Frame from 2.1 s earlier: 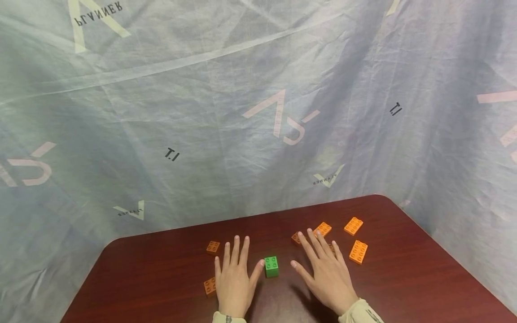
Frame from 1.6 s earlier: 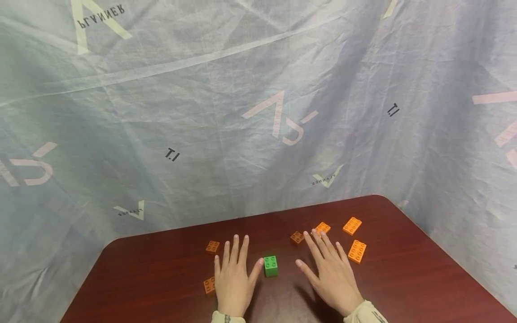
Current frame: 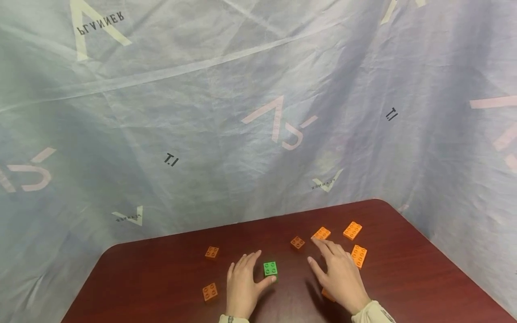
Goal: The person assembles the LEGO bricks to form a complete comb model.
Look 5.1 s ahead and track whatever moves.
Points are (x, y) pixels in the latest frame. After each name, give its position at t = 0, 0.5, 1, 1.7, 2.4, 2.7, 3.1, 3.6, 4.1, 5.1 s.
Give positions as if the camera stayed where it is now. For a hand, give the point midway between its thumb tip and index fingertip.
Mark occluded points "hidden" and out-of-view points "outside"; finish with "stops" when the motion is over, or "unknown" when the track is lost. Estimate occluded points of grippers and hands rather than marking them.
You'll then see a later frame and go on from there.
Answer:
brown square brick: hidden hidden (327, 256) (327, 256) (327, 256) (327, 256) (326, 255) (327, 256) (325, 256) (313, 251)
left hand: (269, 265) (272, 268) (274, 269) (274, 271) (275, 273) stops
right hand: (310, 248) (312, 250) (316, 250) (322, 250) (325, 254) (324, 255) (323, 256) (324, 257) (323, 257) (309, 251)

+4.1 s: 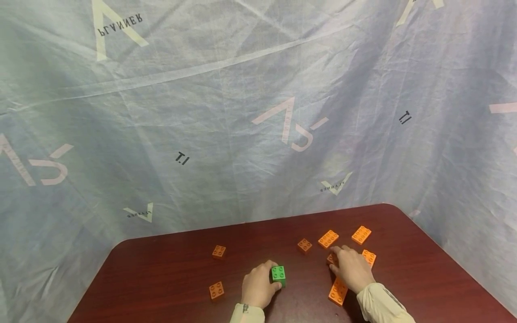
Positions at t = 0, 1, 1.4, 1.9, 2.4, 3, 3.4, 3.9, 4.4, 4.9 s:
brown square brick: (333, 259) (321, 254) (316, 252) (308, 254) (299, 256) (288, 262) (286, 265) (281, 267) stops
right hand: (330, 260) (316, 253) (311, 253) (304, 255) (295, 256) (286, 265) (283, 267) (278, 270) stops

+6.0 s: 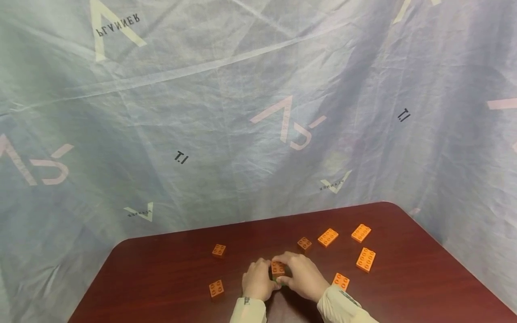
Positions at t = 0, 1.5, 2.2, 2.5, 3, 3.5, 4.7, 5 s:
orange rectangular brick: (341, 283) (341, 283) (341, 283) (341, 283) (341, 283) (332, 288) (320, 279) (313, 273)
right hand: (274, 273) (308, 261) (325, 264) (331, 270) (336, 280) (336, 290) (321, 284) (314, 278)

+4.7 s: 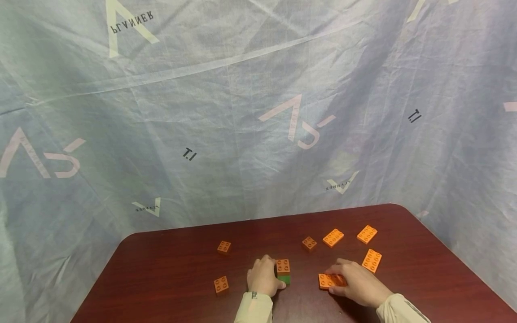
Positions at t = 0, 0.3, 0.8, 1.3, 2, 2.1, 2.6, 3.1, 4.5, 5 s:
orange rectangular brick: (332, 281) (326, 275) (313, 267) (304, 263) (293, 264) stops
right hand: (326, 284) (319, 278) (307, 270) (299, 265) (288, 265) (286, 265) (283, 265) (284, 266) stops

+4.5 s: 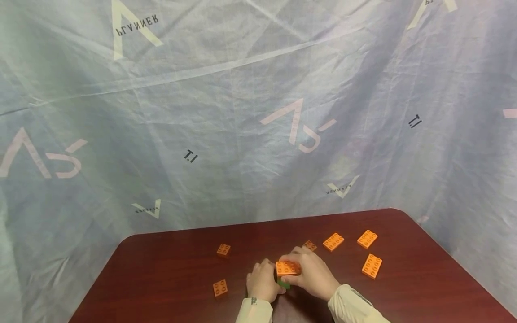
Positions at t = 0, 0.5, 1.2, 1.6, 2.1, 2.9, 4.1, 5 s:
left hand: (283, 283) (283, 282) (280, 281) (278, 280) (269, 273) (250, 274) (230, 289) (229, 286)

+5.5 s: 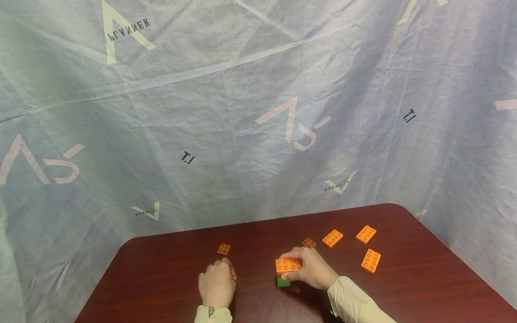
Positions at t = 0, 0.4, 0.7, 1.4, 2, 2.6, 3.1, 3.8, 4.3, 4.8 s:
brown square brick: (232, 273) (237, 267) (243, 264) (253, 261) (263, 259) (274, 259) (277, 260) (281, 261) stops
left hand: (232, 276) (238, 272) (245, 267) (256, 262) (268, 261) (278, 260) (282, 261) (287, 263) stops

